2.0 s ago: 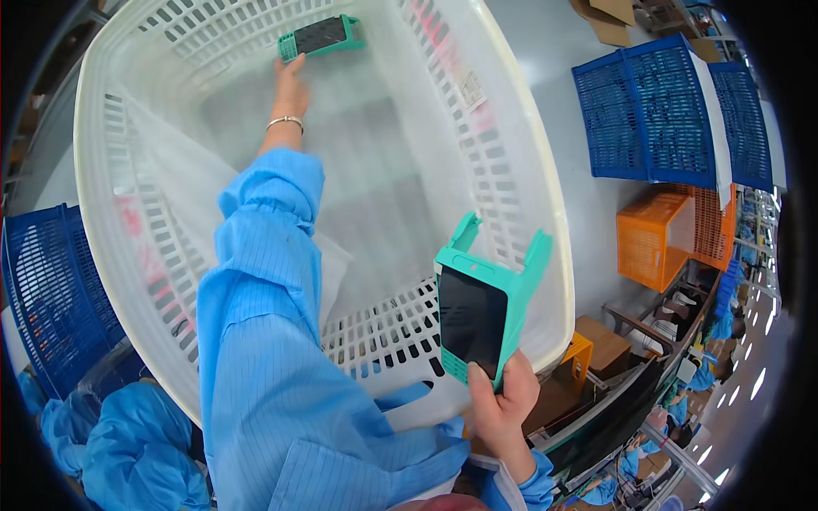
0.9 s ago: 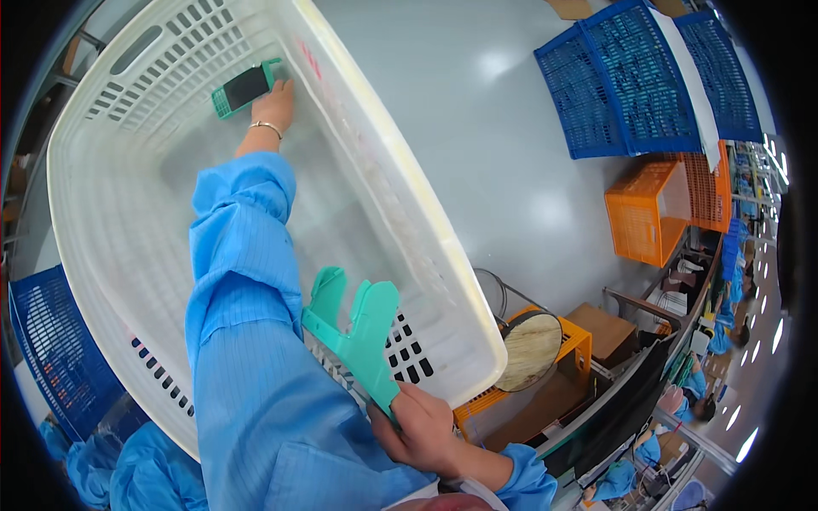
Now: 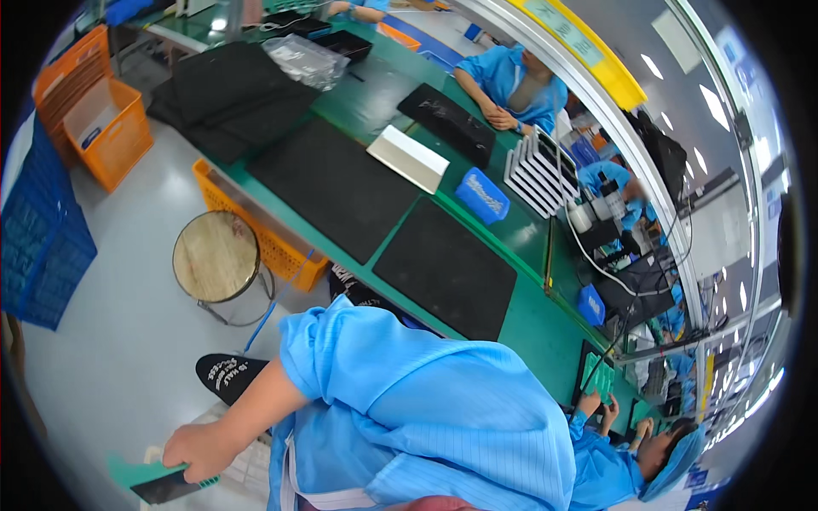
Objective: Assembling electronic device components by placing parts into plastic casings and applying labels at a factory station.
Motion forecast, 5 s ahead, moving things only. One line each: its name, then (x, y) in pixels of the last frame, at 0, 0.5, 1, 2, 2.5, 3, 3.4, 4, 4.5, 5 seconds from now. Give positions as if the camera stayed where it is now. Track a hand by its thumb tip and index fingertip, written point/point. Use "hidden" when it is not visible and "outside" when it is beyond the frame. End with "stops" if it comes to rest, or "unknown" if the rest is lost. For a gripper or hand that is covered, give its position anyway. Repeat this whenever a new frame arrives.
green plastic casing: (156, 478) (368, 225) (483, 246) (471, 251) stops
green plastic casing: (201, 469) (216, 298) (427, 244) (447, 239) stops
white foam sheet: (242, 502) (242, 502) (242, 502) (242, 502) (242, 502) (249, 506) outside (144, 413) (175, 286) (237, 220)
left hand: (115, 477)/(107, 470) (144, 259)/(142, 221) (436, 207)/(440, 201) (211, 211)/(208, 184) (230, 481)/(214, 489) (263, 461)/(244, 464) outside (191, 363)/(175, 331) (225, 373)/(207, 345) (213, 450)/(201, 436)
right hand: (196, 478)/(190, 467) (370, 268)/(372, 255) (470, 276)/(481, 263) (430, 268)/(423, 249) (302, 356)/(281, 353) (292, 391)/(273, 393) (276, 421)/(258, 426) (231, 399)/(199, 360) (248, 281)/(247, 273) (308, 240)/(306, 236)

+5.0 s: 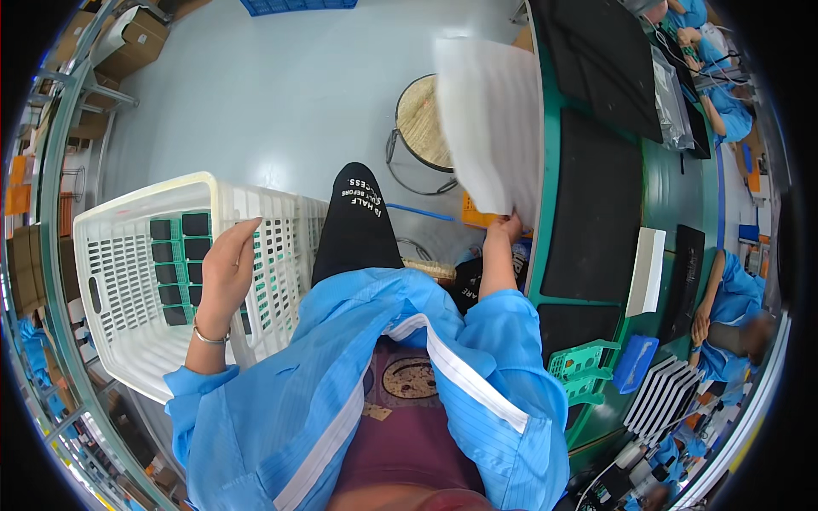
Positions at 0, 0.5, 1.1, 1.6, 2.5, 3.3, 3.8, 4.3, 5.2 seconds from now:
white foam sheet: (492, 125) (529, 159) (505, 177) stops
green plastic casing: hidden hidden (248, 219) (248, 219) (169, 252) (601, 354) (552, 420) (562, 399) hidden
green plastic casing: hidden hidden (246, 249) (246, 249) (220, 309) (588, 392) (540, 443) (552, 432) hidden
left hand: (249, 241)/(255, 222) (177, 230)/(165, 212) (228, 254)/(227, 243) (233, 222)/(227, 230) (141, 371)/(121, 356) (613, 326)/(654, 325) (546, 272)/(575, 271) (439, 192)/(460, 183) (98, 209)/(90, 195)
right hand: (513, 205)/(515, 201) (523, 206)/(511, 205) (463, 187)/(458, 181) (427, 226)/(426, 219) (132, 332)/(93, 292) (636, 373)/(640, 359) (584, 427)/(586, 427) (589, 410)/(598, 407) (640, 404)/(643, 405)

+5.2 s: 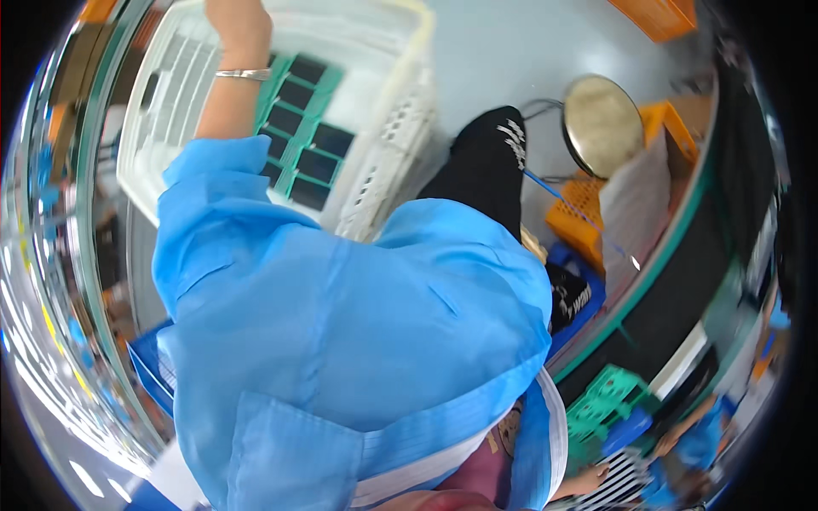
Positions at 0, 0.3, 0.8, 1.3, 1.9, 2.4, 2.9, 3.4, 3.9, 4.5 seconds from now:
green plastic casing: (327, 139) (327, 139) (327, 139) (327, 139) (217, 95) (371, 86) (553, 105) (529, 141) (511, 154) (578, 163)
green plastic casing: (314, 165) (314, 165) (314, 165) (311, 165) (157, 128) (365, 164) (580, 194) (547, 206) (535, 208) (557, 220)
green plastic casing: (363, 201) (363, 201) (363, 201) (363, 201) (363, 201) (363, 201) (363, 201) (363, 201) (351, 100) hidden
green plastic casing: (394, 125) (394, 125) (394, 125) (394, 125) (394, 125) (394, 125) (394, 125) (394, 125) (394, 125) (350, 115)
left hand: outside (313, 124)/(318, 119) (300, 145)/(294, 153) (310, 138)/(304, 144) (167, 99)/(173, 67) (346, 48)/(322, 31) (325, 88)/(323, 84) (353, 181)/(360, 179) (324, 126)/(320, 123) (403, 142)/(385, 130)
right hand: (610, 462)/(608, 466) (673, 327)/(685, 311) (600, 266)/(603, 245) (554, 216)/(552, 197) (381, 47)/(360, 22) (374, 62)/(391, 21) (579, 123)/(584, 89) (544, 156)/(546, 135) (527, 165)/(530, 148) (564, 178)/(569, 171)

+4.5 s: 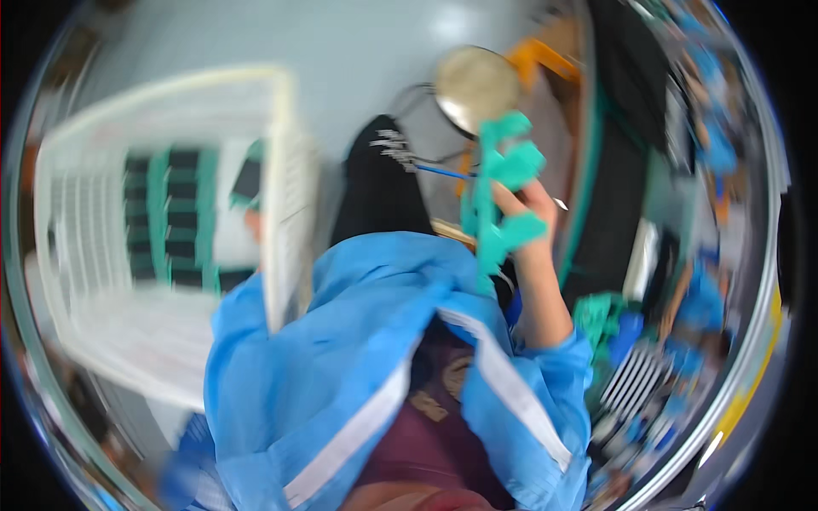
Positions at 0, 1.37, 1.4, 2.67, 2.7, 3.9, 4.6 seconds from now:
green plastic casing: hidden (560, 398) (560, 398) (551, 392) (550, 393) (582, 403) (582, 403)
green plastic casing: (498, 166) (612, 237) (612, 237) (625, 236) (626, 237) (622, 231) (622, 231)
green plastic casing: (496, 230) (616, 273) stops
green plastic casing: hidden (587, 113) (602, 133) (626, 188) stops
green plastic casing: (249, 179) (580, 125) (593, 144) (636, 161) stops
sheet of gray adhesive labels: (642, 262) (642, 262) (642, 262) (642, 262) (642, 262) (642, 310) (552, 384)
left hand: (310, 184)/(287, 177) (636, 87)/(634, 79) (648, 113)/(647, 108) (593, 234)/(618, 223) (598, 233)/(622, 224) (637, 267)/(621, 273) (566, 357)/(556, 361)
right hand: (491, 190)/(493, 178) (607, 344)/(613, 332) (602, 350)/(608, 338) (539, 401)/(546, 399) (538, 402)/(545, 400) (614, 357)/(630, 345) (551, 372)/(557, 370)

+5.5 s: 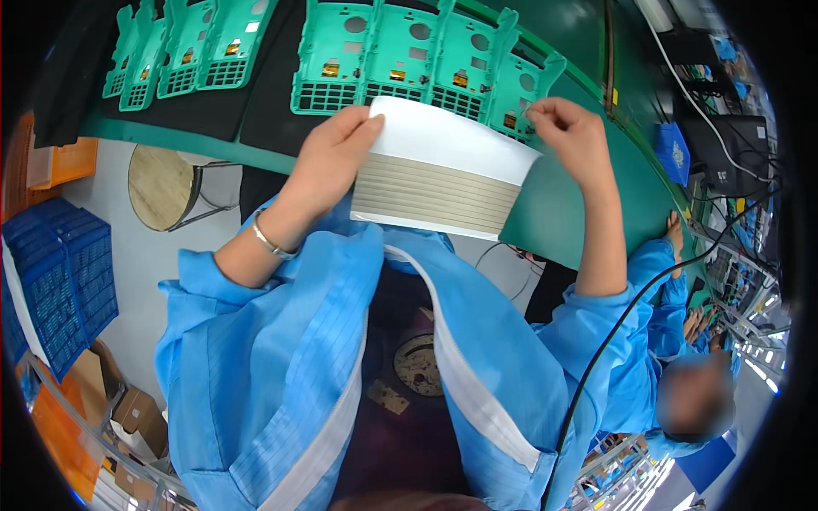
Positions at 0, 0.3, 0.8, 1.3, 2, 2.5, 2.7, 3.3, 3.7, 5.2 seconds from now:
sheet of gray adhesive labels: (438, 170) (439, 173) (439, 172) (420, 155) (356, 134) (348, 157) stops
left hand: (380, 122)/(390, 124) (373, 127)/(381, 128) (372, 131)/(376, 132) (357, 114)/(361, 108) (288, 93)/(287, 84) (383, 170)/(401, 154) stops
right hand: (534, 117)/(534, 113) (534, 102)/(539, 100) (531, 102)/(532, 99) (532, 104)/(531, 98) (457, 140)/(462, 138) (446, 142)/(453, 142) (459, 139)/(461, 135) (489, 63)/(491, 65) (484, 62)/(491, 65) (450, 106)/(451, 104)

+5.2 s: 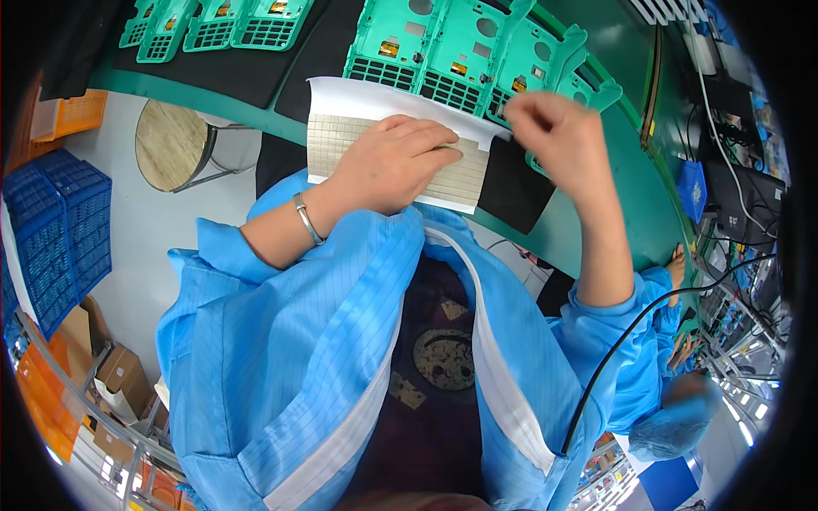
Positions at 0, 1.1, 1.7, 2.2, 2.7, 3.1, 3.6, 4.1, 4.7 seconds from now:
green plastic casing: (579, 96) (579, 96) (579, 96) (579, 96) (579, 96) (579, 96) (579, 96) (579, 96) (561, 125)
left hand: (433, 163)/(454, 152) (437, 167)/(457, 155) (436, 164)/(459, 152) (437, 167)/(461, 155) (439, 171)/(460, 160) (438, 172)/(458, 157) (441, 173)/(458, 157) (433, 175)/(455, 163) (337, 112)/(331, 79)
right hand: (515, 115)/(515, 113) (498, 52)/(504, 55) (491, 144)/(493, 141) (487, 147)/(492, 144) (449, 38)/(454, 38) (433, 27)/(439, 24) (432, 26)/(442, 29) (548, 64)/(551, 48) (582, 138)/(574, 125)

